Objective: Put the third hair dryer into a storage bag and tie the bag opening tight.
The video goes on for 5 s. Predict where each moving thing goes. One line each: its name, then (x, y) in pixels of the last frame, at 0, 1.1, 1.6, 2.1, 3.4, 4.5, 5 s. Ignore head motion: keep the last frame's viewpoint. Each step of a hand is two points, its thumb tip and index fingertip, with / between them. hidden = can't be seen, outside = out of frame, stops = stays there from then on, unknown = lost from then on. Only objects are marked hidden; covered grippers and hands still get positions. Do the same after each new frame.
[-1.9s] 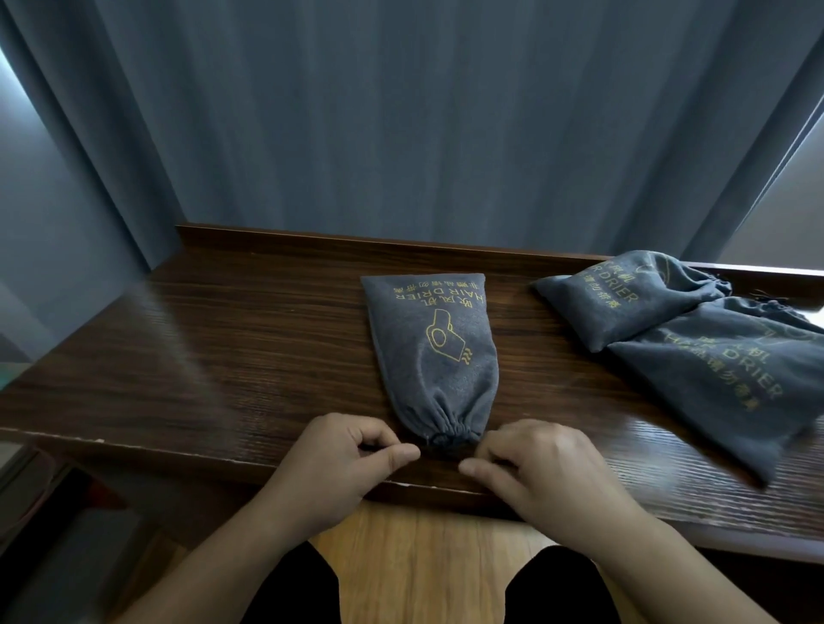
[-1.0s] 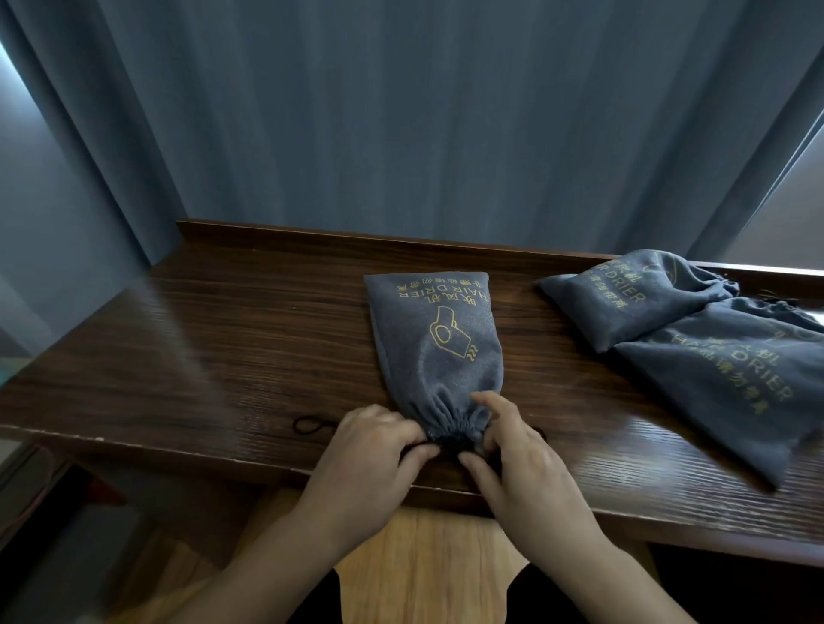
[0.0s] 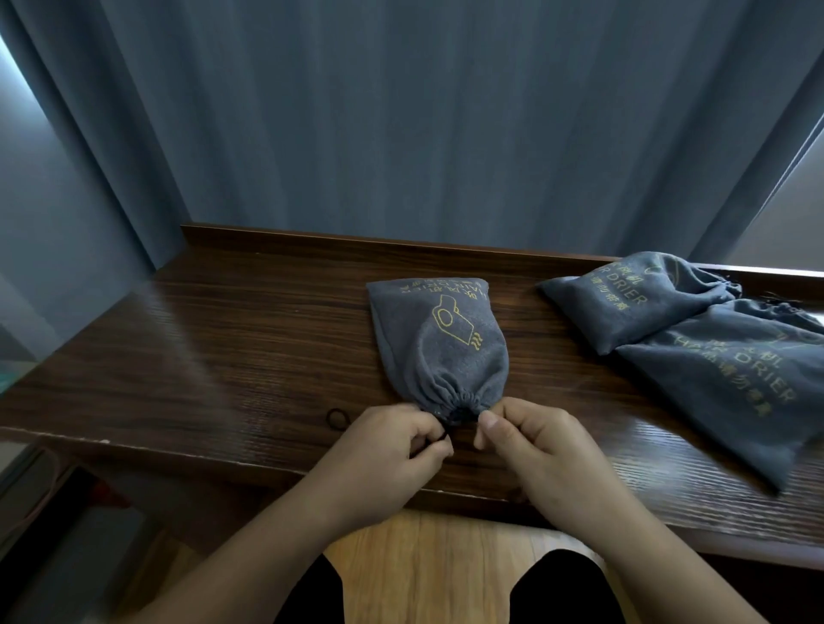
left hand: (454, 443)/(440, 457) (444, 425)/(448, 432) (447, 429)/(444, 421) (429, 429)/(447, 416) (448, 443)/(454, 435) (442, 446)/(440, 434) (435, 433)/(439, 434)
right hand: (482, 413)/(483, 450) (468, 441)/(472, 445) (463, 412)/(454, 433) (456, 423)/(447, 440) (459, 426)/(463, 463) (458, 440)/(436, 449) (427, 474)/(466, 453)

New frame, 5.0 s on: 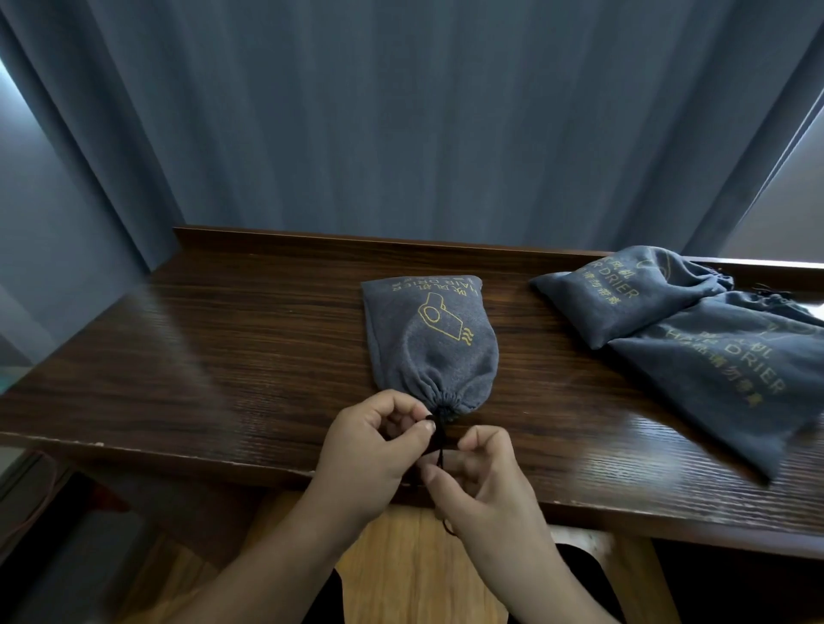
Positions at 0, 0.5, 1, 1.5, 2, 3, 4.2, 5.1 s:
left hand: (427, 429)/(431, 430) (428, 416)/(425, 415) (414, 412)/(414, 413) (419, 414)/(420, 416) (429, 418)/(430, 417) (398, 406)/(399, 406) (374, 392)/(371, 384) (465, 382)/(469, 398)
right hand: (419, 470)/(458, 448) (415, 482)/(460, 423) (487, 443)/(477, 434) (496, 471)/(480, 473) (442, 456)/(463, 414) (493, 417)/(484, 444) (487, 428)/(488, 450) (495, 445)/(505, 466)

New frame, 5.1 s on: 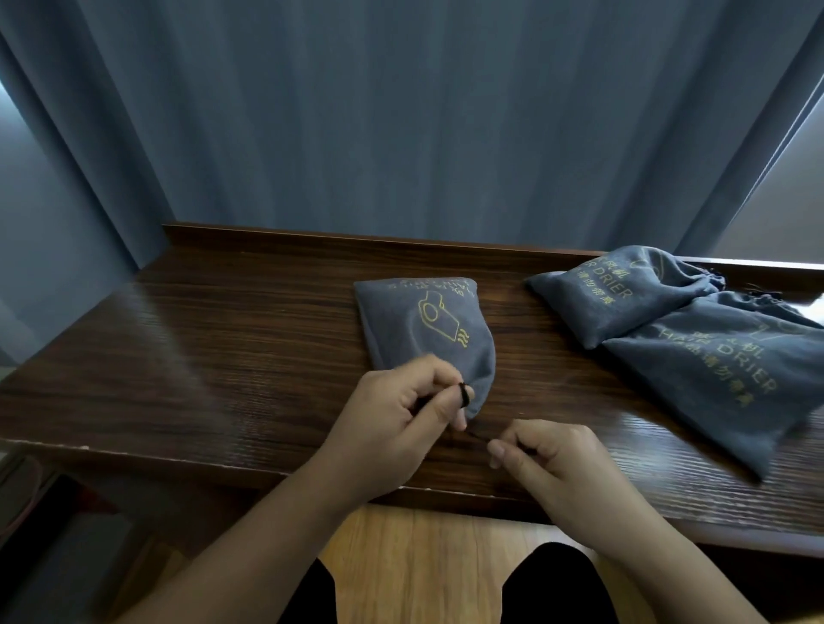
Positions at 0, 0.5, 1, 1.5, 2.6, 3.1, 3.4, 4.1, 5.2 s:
left hand: (460, 383)/(464, 400) (460, 433)/(477, 439) (443, 408)/(449, 436) (440, 405)/(447, 423) (436, 437)/(455, 416) (437, 439)/(441, 442) (450, 453)/(430, 445) (386, 437)/(384, 445) (427, 367)/(423, 317)
right hand: (490, 446)/(500, 468) (493, 399)/(510, 431) (441, 432)/(440, 403) (462, 432)/(464, 427) (446, 439)/(445, 457) (445, 439)/(454, 450) (441, 431)/(444, 448) (466, 437)/(475, 450) (432, 422)/(448, 349)

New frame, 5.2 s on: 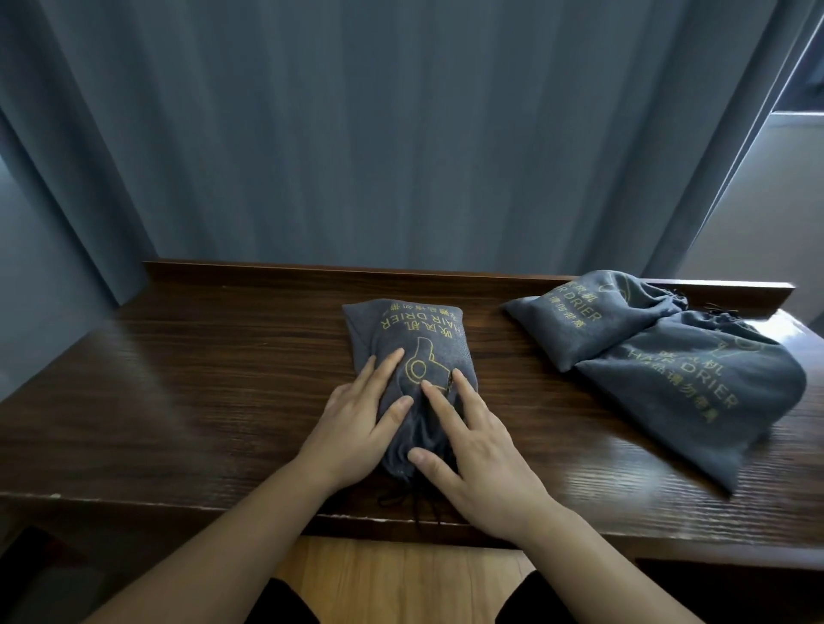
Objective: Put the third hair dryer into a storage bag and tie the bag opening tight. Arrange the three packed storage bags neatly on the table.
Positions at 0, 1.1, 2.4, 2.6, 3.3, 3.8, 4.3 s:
gray drawstring hair dryer bag: (412, 383) (422, 310) (367, 302) (365, 304) (361, 315) stops
gray drawstring hair dryer bag: (588, 314) (588, 314) (505, 318) (490, 337) (446, 337) stops
gray drawstring hair dryer bag: (698, 383) (698, 383) (698, 383) (698, 383) (698, 383) (662, 372) (575, 358)
left hand: (407, 397)/(402, 347) (419, 316)/(416, 289) (372, 332)/(374, 282) (372, 336)/(373, 282) (363, 346)/(371, 297) stops
right hand: (411, 452)/(426, 378) (434, 319)/(446, 288) (473, 314)/(496, 278) (457, 290)/(517, 293) (526, 285)/(564, 270) (594, 351)/(584, 337) (565, 320)/(603, 316)

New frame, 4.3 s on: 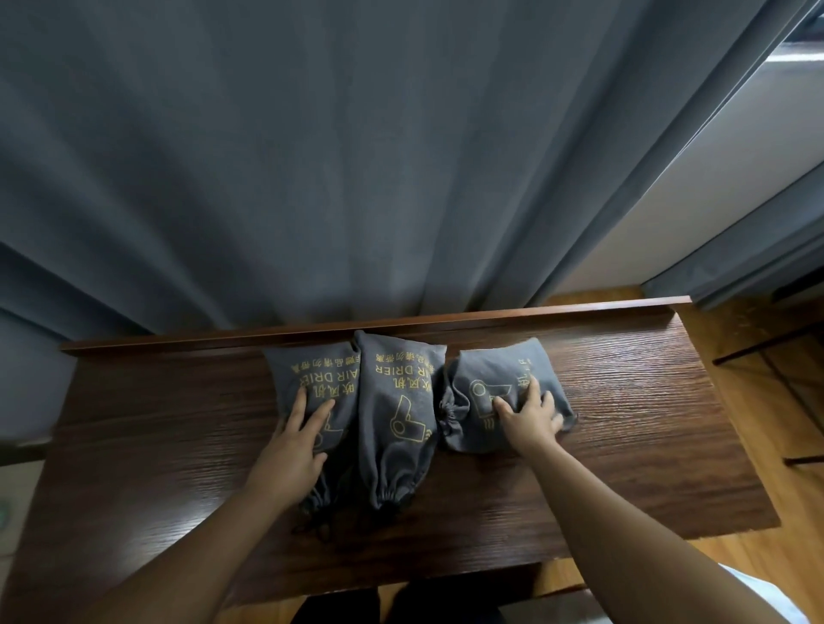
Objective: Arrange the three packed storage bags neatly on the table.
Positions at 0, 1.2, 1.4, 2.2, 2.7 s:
gray drawstring hair dryer bag: (318, 419) (316, 419) (314, 419) (200, 442) (82, 441)
gray drawstring hair dryer bag: (399, 414) (399, 414) (399, 414) (279, 427) (169, 437)
gray drawstring hair dryer bag: (505, 396) (491, 429) (485, 423) (355, 421) (251, 429)
left hand: (326, 452)/(329, 396) (328, 451)/(323, 393) (327, 448)/(321, 392) (199, 464)/(200, 409) (74, 463)/(88, 408)
right hand: (497, 399)/(529, 378) (479, 417)/(514, 374) (448, 442)/(497, 390) (323, 487)/(347, 387) (200, 493)/(238, 395)

